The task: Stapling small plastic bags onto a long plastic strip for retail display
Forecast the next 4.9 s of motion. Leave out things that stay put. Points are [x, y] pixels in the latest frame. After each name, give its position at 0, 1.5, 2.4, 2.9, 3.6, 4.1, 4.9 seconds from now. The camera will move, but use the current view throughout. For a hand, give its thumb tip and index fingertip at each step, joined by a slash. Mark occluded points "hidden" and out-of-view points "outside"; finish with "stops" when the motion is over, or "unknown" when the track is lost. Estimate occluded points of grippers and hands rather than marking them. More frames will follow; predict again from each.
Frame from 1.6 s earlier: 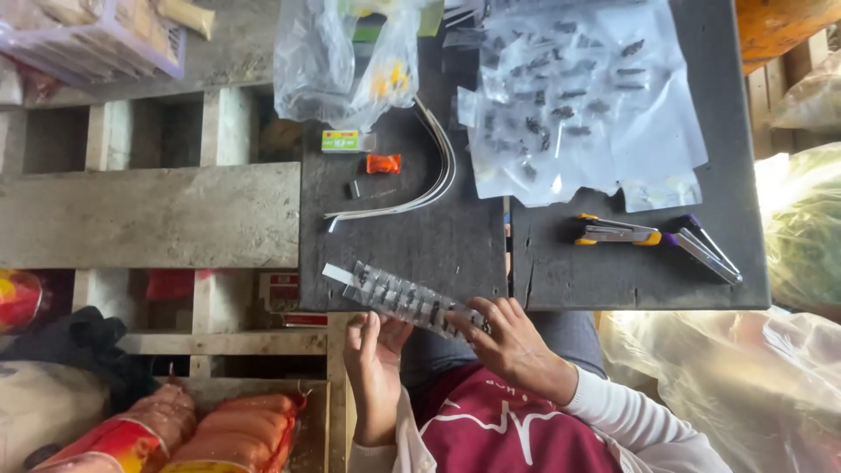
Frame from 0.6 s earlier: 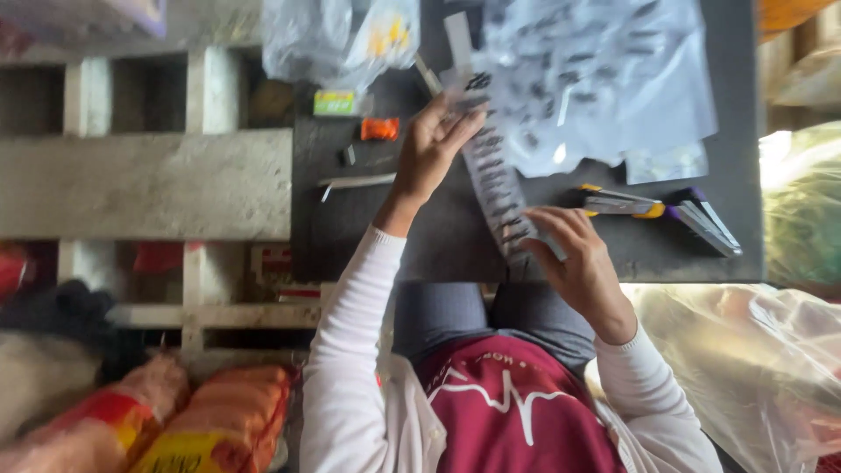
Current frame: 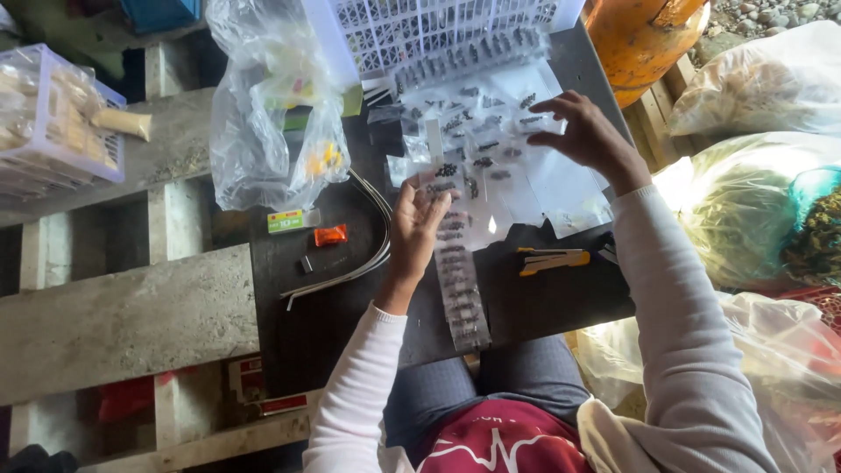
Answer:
long strip of small spice packets: [453, 250] [457, 265] [451, 261] [447, 262] [440, 270] stops
small clear spice packet: hidden [487, 163] [461, 181] [457, 187] [447, 196] [449, 196] [444, 202]
left hand: [452, 197]/[443, 174] [449, 198]/[438, 181] [461, 206]/[446, 180] [453, 206]/[448, 185] [444, 200]/[439, 195] [434, 192]/[438, 193] [434, 203]/[437, 196]
right hand: [530, 143]/[532, 113] [491, 152]/[489, 151] [460, 173]/[461, 162] [448, 178]/[451, 163] [451, 181]/[452, 169] [446, 182]/[449, 181] [501, 199]/[494, 173]

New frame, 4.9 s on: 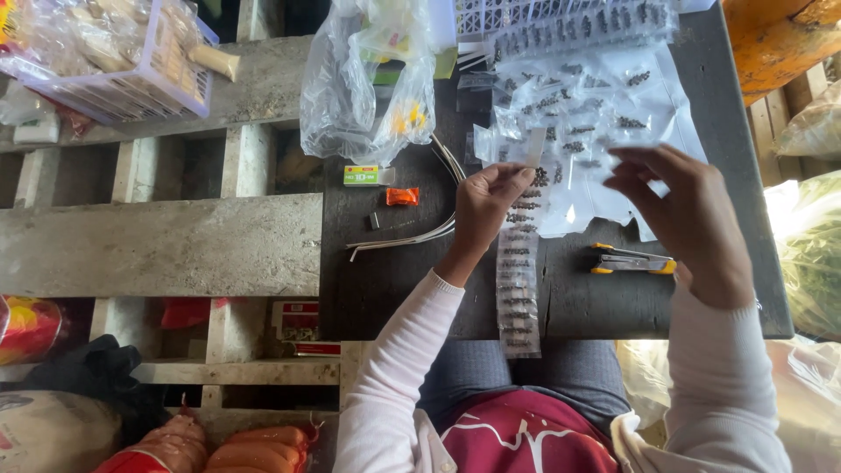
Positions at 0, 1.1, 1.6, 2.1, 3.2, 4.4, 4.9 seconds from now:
long strip of small spice packets: [518, 250] [515, 252] [516, 252] [523, 257] [532, 266] [534, 263] [553, 298]
yellow stapler: [632, 261] [620, 263] [621, 259] [621, 186] [589, 198] [618, 259] [618, 269]
small clear spice packet: [539, 176] [536, 178] [537, 178] [549, 187] [561, 197] [561, 202] hidden
left hand: [529, 176]/[532, 169] [529, 178]/[528, 172] [531, 180]/[530, 173] [545, 187]/[542, 177] [569, 196]/[564, 188] [562, 196]/[552, 194] [601, 233]/[597, 225]
right hand: [609, 181]/[607, 152] [593, 284]/[598, 234] [607, 273]/[614, 243] [604, 205]/[596, 173] [566, 206]/[574, 186] [600, 271]/[616, 240] [603, 230]/[605, 226]

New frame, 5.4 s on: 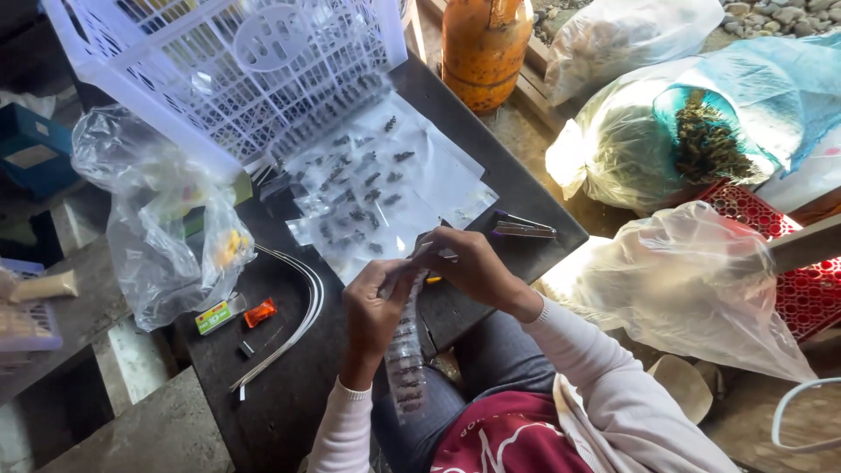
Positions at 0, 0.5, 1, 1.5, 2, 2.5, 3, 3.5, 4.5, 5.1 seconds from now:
long strip of small spice packets: [405, 335] [411, 352] [431, 326] [366, 248] [311, 107] [324, 106] [318, 108] [332, 109] stops
thin white plastic strip: hidden hidden hidden hidden hidden hidden hidden hidden [342, 355] [427, 403]
small clear spice packet: hidden hidden hidden [297, 213] [223, 127] hidden hidden hidden hidden hidden
left hand: [415, 267]/[415, 263] [413, 300]/[416, 293] [423, 293]/[420, 280] [281, 219]/[277, 222] [211, 134]/[208, 130] [248, 135]/[247, 137] [276, 137]/[276, 160] [210, 192]/[218, 208] [340, 362]/[330, 368] [412, 411]/[417, 407]
right hand: [418, 260]/[417, 259] [434, 293]/[444, 296] [434, 324]/[439, 242] [441, 306]/[426, 278] [364, 71]/[358, 39] [363, 62]/[357, 38] [339, 111]/[340, 106] [373, 157]/[369, 151] [394, 353]/[395, 365] [395, 369]/[402, 379]

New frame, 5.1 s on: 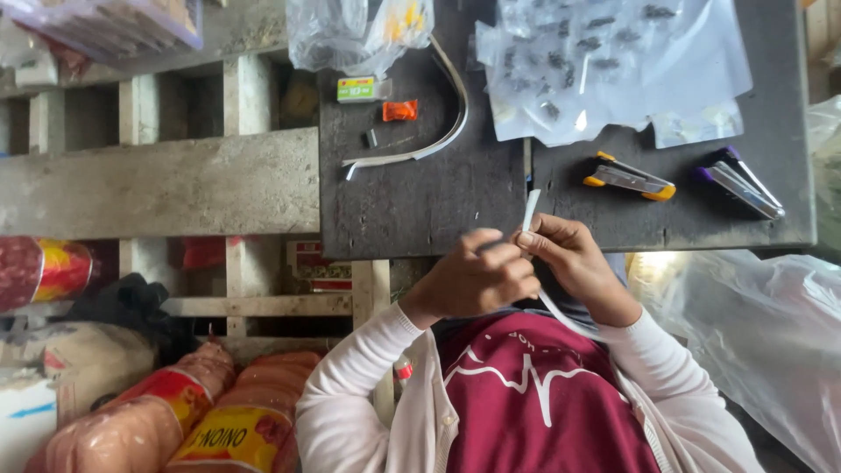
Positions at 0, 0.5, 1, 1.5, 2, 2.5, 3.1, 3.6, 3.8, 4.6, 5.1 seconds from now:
thin white plastic strip: [539, 282] [544, 267] [557, 211] [506, 43] outside outside outside outside outside outside outside
small clear spice packet: hidden hidden hidden hidden hidden [628, 3] [563, 61] [561, 73] [588, 62] [553, 106] [557, 104]
left hand: [528, 281]/[532, 280] [485, 203]/[490, 209] [437, 198]/[439, 194] [484, 161]/[481, 163] [570, 56]/[563, 53] [550, 54]/[547, 51] [540, 48]/[530, 45] [556, 57]/[545, 54] [544, 51]/[537, 50] [556, 68]/[551, 66] [553, 81]/[554, 70]
right hand: [520, 235]/[520, 248] [557, 278]/[554, 293] [690, 240]/[688, 234] outside [662, 7]/outside outside [547, 52]/[565, 49] [562, 68]/[565, 61] [595, 47]/[600, 45] [552, 96]/[556, 89] [559, 92]/[560, 89]

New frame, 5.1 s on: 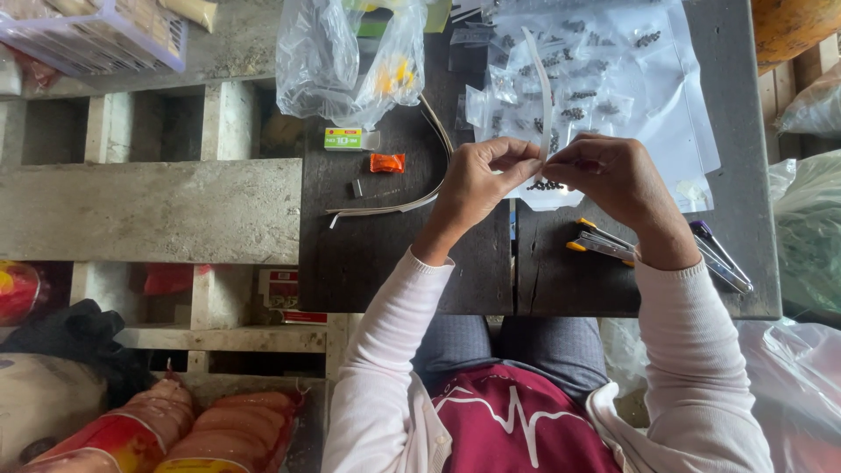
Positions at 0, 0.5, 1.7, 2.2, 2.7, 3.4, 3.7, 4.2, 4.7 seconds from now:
thin white plastic strip: [544, 89] [552, 91] [544, 80] [517, 90] [509, 95] [506, 101] [508, 103] [503, 101] [526, 112]
small clear spice packet: [547, 185] [547, 188] [539, 190] [537, 190] [537, 191] [531, 199] [534, 197] [529, 200] [543, 211]
left hand: [544, 166]/[545, 155] [539, 172]/[548, 159] [535, 161]/[539, 155] [529, 164]/[530, 160] [529, 173]/[530, 170] [521, 180]/[518, 190] [523, 180]/[521, 185] [518, 181]/[515, 189] [531, 194]/[534, 195]
right hand: [548, 172]/[549, 169] [545, 172]/[548, 169] [542, 175]/[543, 172] [539, 176]/[540, 173] [541, 176]/[542, 175] [572, 173]/[562, 171] [547, 181]/[549, 187] [598, 182]/[590, 185] [564, 260]/[586, 221]

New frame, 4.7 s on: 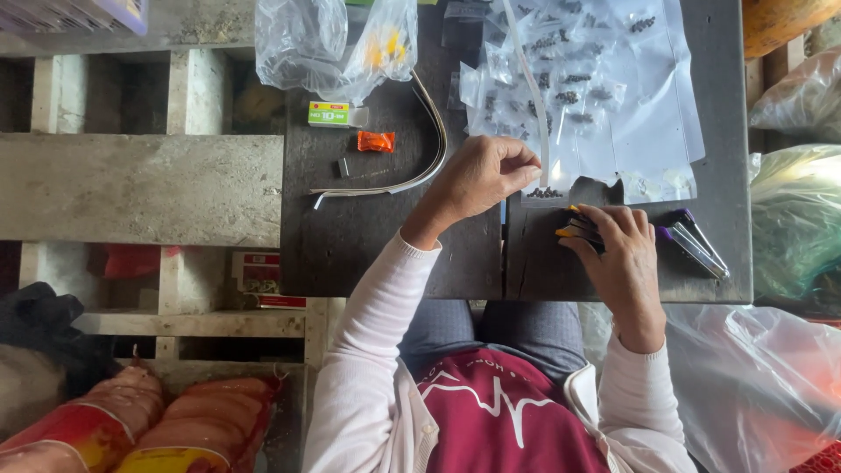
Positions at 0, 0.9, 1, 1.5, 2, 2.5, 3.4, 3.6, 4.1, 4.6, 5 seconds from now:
yellow stapler: [589, 230] [602, 202] [597, 202] [593, 197] [592, 197] [611, 199] [607, 232] [599, 237] [592, 252] [604, 247] [604, 247]
thin white plastic strip: [532, 87] [572, 96] [573, 95] [576, 90] [610, 90] [632, 93] [617, 129] [631, 96] [564, 92] [651, 105] [503, 322]
small clear spice packet: [544, 192] [564, 194] [562, 194] [561, 192] [558, 186] [578, 189] hidden hidden [553, 207] [603, 203] [631, 220]
left hand: [533, 174]/[535, 175] [556, 181]/[558, 183] [557, 182]/[558, 183] [563, 180]/[566, 177] [570, 174]/[583, 163] [585, 203]/[595, 172] [592, 211]/[596, 204] [589, 204]/[591, 202] [565, 173]/[563, 178] [596, 219]/[601, 214] [599, 224]/[614, 221]
right hand: [560, 243]/[583, 204] [570, 218]/[578, 182] [563, 218]/[571, 186] [560, 206]/[579, 180] [560, 202]/[576, 181] [577, 205]/[590, 184] [573, 234]/[586, 220] [565, 238]/[578, 216] [556, 264]/[575, 219] [604, 196]/[617, 196] [612, 203]/[629, 201]

